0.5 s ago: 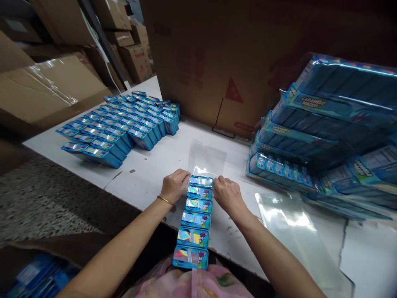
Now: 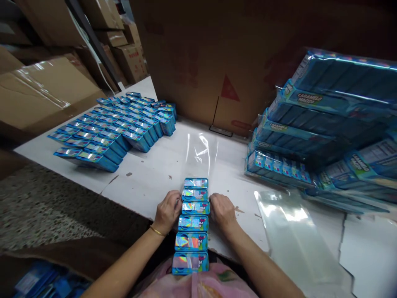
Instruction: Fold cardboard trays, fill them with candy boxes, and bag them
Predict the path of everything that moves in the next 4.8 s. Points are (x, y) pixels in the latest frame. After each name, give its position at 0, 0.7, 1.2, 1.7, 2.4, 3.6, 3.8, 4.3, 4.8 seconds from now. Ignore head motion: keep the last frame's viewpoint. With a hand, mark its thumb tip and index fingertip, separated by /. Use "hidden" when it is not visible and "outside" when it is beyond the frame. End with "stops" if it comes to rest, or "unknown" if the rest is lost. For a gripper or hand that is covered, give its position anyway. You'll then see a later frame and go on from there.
tray filled with six blue candy boxes: (194, 222) (193, 228) (193, 218) (194, 210) (193, 205) (194, 193) (193, 193) (196, 197) (194, 198)
clear plastic bag: (200, 161) (197, 184) (196, 177) (195, 174) (195, 171) (194, 163) (192, 164) (194, 165) (192, 168)
left hand: (178, 201)/(180, 198) (178, 221)/(178, 220) (177, 209)/(179, 206) (179, 200)/(179, 200) (180, 196)/(183, 190) (196, 199)/(199, 190) (195, 199)/(198, 191) (194, 202)/(197, 197) (178, 198)/(175, 186)
right hand: (213, 202)/(211, 202) (212, 223)/(214, 227) (213, 207)/(211, 208) (211, 195)/(210, 195) (211, 189)/(209, 190) (210, 175)/(210, 177) (207, 183)/(207, 185) (192, 183)/(192, 183) (211, 191)/(210, 189)

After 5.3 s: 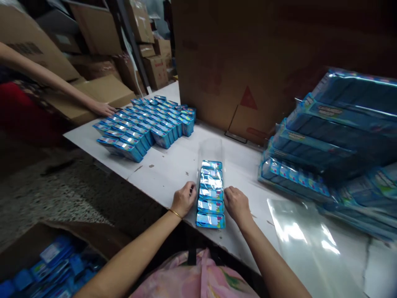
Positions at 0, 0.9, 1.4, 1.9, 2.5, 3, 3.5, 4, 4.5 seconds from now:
tray filled with six blue candy boxes: (211, 194) (211, 222) (211, 212) (207, 220) (195, 191) (195, 194) (185, 200) (187, 195) (184, 201)
clear plastic bag: (211, 169) (211, 201) (213, 195) (208, 212) (197, 189) (197, 192) (188, 197) (191, 194) (187, 199)
left hand: (195, 189)/(196, 187) (188, 235)/(187, 239) (189, 230)/(193, 226) (184, 263)/(185, 264) (164, 193)/(166, 188) (167, 212)/(170, 213) unknown
right hand: (226, 193)/(227, 197) (230, 242)/(231, 250) (228, 240)/(225, 238) (223, 276)/(224, 280) (172, 230)/(170, 231) (223, 176)/(225, 170) (221, 183)/(222, 190) (227, 180)/(219, 187) (221, 186)/(221, 188)

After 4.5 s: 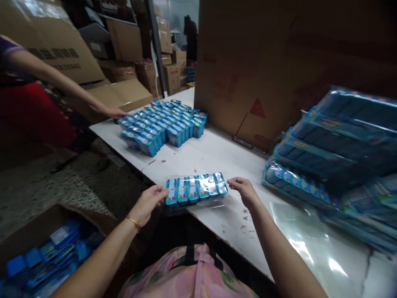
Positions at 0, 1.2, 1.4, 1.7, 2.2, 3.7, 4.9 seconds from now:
tray filled with six blue candy boxes: (195, 190) (146, 176) (82, 145) (61, 74) (105, 78) (120, 71) (131, 82)
clear plastic bag: (198, 190) (148, 175) (84, 143) (62, 72) (106, 77) (120, 70) (131, 81)
black scissors: hidden (122, 122) (122, 122) (122, 122) (122, 122) (159, 82) (161, 99)
left hand: (169, 190)/(168, 193) (100, 173)/(104, 175) (27, 145)/(30, 146) (30, 86)/(28, 88) (103, 88)/(104, 92) (125, 70)/(133, 76) (124, 99)/(132, 105)
right hand: (229, 181)/(229, 183) (181, 152)/(186, 157) (132, 117)/(140, 122) (113, 81)/(117, 82) (139, 84)/(140, 85) (157, 85)/(158, 87) unknown

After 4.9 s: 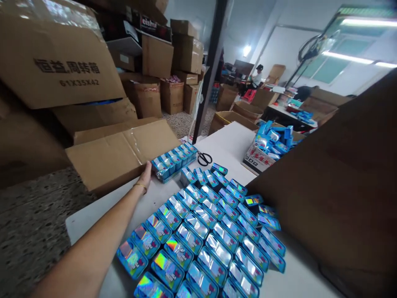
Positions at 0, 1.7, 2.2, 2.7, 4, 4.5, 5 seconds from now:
tray filled with six blue candy boxes: (174, 161) hidden (190, 180) stops
clear plastic bag: (176, 160) hidden (190, 176) stops

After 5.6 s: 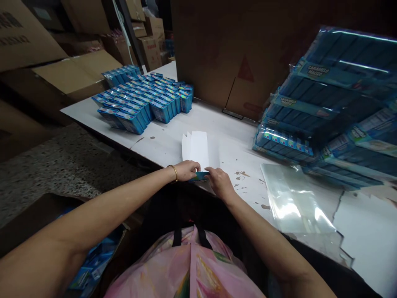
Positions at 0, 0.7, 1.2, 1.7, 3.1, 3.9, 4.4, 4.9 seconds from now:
white and blue foldable cardboard tray: (199, 155) (200, 155) (190, 163) (194, 188) (193, 194) (192, 193) (192, 194) (199, 160)
left hand: (196, 176)/(199, 175) (201, 184)/(199, 184) (198, 204)/(197, 196) (180, 155)/(180, 151) (186, 165)/(182, 158) (182, 166)/(182, 163) (181, 169)/(181, 161) (193, 176)/(194, 172)
right hand: (208, 176)/(205, 170) (212, 178)/(201, 167) (209, 153)/(205, 147) (206, 161)/(201, 159) (198, 165)/(198, 164) (191, 158)/(193, 162) unknown

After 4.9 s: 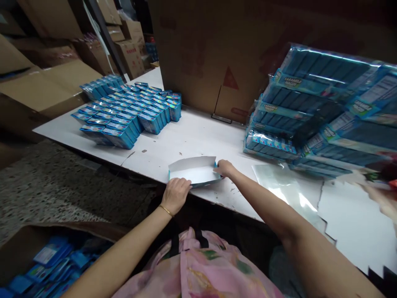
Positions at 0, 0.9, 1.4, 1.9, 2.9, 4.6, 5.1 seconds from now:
white and blue foldable cardboard tray: (195, 172) (192, 174) (191, 180) (190, 182) (177, 170) (181, 181) (181, 181)
bunch of four blue candy boxes: (153, 118) (153, 118) (153, 118) (153, 118) (153, 118) (159, 125) (182, 148)
left hand: (191, 188)/(192, 183) (190, 179)/(185, 179) (182, 175)/(186, 169) (182, 172)/(182, 172) (167, 170)/(164, 169) (140, 111)/(148, 111) (166, 133)/(171, 130)

